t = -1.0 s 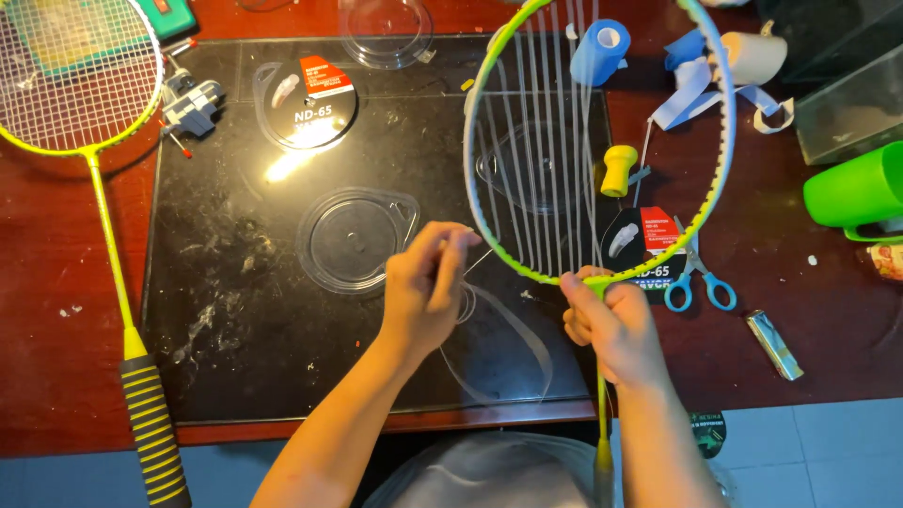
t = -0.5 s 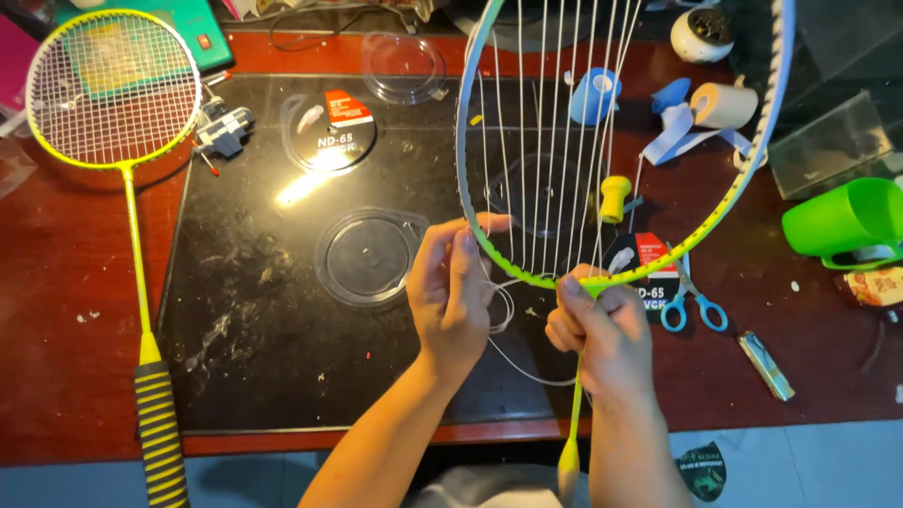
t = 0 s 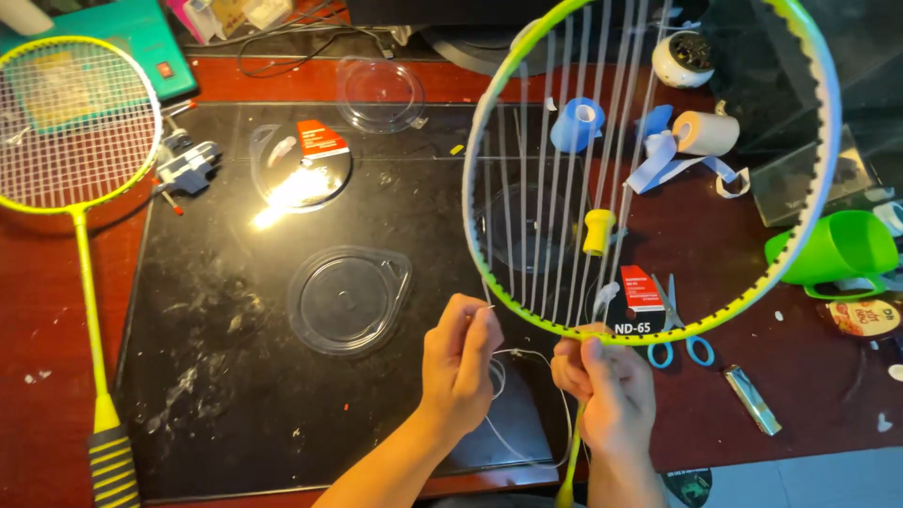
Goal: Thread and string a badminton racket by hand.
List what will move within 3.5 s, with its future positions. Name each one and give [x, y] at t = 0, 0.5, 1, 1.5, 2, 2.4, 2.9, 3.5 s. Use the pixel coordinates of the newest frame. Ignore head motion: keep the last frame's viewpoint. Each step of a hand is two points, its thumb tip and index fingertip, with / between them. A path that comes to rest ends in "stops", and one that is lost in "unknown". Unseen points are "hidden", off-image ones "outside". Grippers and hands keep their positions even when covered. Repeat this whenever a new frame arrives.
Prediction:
green and white partly strung badminton racket: [642, 190] [654, 190] [642, 189] [656, 192] [672, 192] stops
loose white racket string: [519, 381] [528, 373] [526, 379] [522, 381] [525, 379] [528, 369] [526, 356] [504, 336]
left hand: [487, 316]/[494, 330] [498, 322]/[502, 329] [498, 309]/[510, 311] [505, 298]/[512, 285] [511, 303]/[521, 291] [511, 311]/[521, 305] [498, 308]/[510, 298] [460, 286]/[470, 276]
right hand: [589, 342]/[570, 354] [615, 353]/[605, 351] [587, 332]/[612, 329] [598, 326]/[628, 323] [686, 295]/[673, 270] [701, 287]/[634, 293] [717, 293]/[644, 294] [712, 296]/[641, 295]

